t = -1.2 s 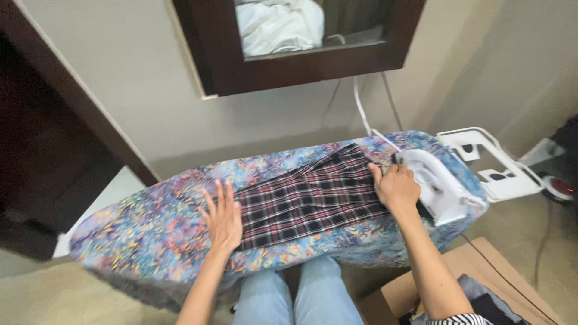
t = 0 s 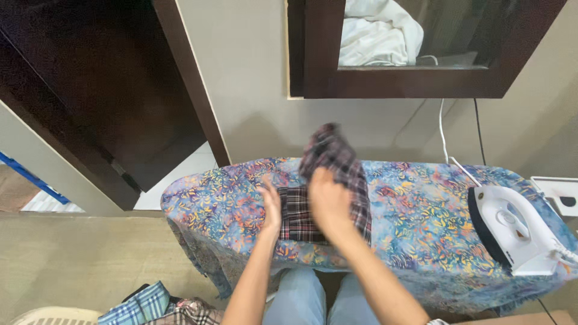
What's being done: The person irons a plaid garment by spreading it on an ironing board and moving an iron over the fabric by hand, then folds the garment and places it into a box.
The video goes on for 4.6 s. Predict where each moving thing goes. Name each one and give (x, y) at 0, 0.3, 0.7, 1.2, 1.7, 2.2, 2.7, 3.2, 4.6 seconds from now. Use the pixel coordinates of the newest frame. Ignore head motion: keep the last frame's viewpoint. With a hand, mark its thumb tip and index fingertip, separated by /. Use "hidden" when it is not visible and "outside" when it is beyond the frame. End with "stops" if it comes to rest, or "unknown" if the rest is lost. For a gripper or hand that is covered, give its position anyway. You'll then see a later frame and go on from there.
black and red plaid garment: (330, 194) (324, 207) (323, 207) (331, 212) (370, 208) stops
white clothes iron: (513, 228) (513, 228) (513, 228) (513, 228) (513, 228) (507, 229) (395, 231) (360, 195) (462, 234)
left hand: (252, 199)/(261, 185) (235, 214)/(236, 206) (294, 219)/(283, 222) (292, 197)/(289, 195) (349, 169)/(334, 170) (339, 208)/(322, 198) (338, 237)/(316, 211) (332, 240)/(314, 217) (340, 212)/(332, 193)
right hand: (312, 189)/(324, 181) (280, 217)/(298, 205) (319, 162)/(331, 165) (348, 190)/(361, 200) (393, 212)/(403, 227) (492, 201)/(525, 201) (374, 225)/(398, 212) (332, 186)/(353, 176) (440, 210)/(474, 217)

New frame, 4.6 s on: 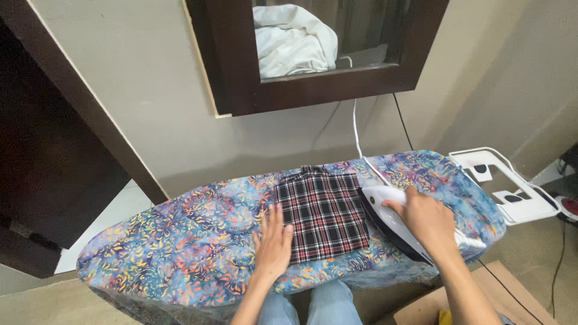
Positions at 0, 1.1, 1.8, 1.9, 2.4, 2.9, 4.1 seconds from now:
black and red plaid garment: (321, 215) (321, 215) (321, 215) (321, 215) (321, 215) (318, 217) outside
white clothes iron: (404, 221) (352, 237) (419, 200) (421, 194) (428, 195) stops
left hand: (291, 225)/(280, 206) (301, 209)/(294, 191) (301, 214)/(290, 196) (301, 214)/(290, 195) (286, 201)/(272, 194) (287, 193)/(278, 201) (542, 294)/(527, 279)
right hand: (381, 202)/(410, 201) (332, 225)/(351, 219) (401, 179)/(431, 174) (403, 173)/(429, 174) (361, 175)/(380, 186) (333, 194)/(349, 202) outside

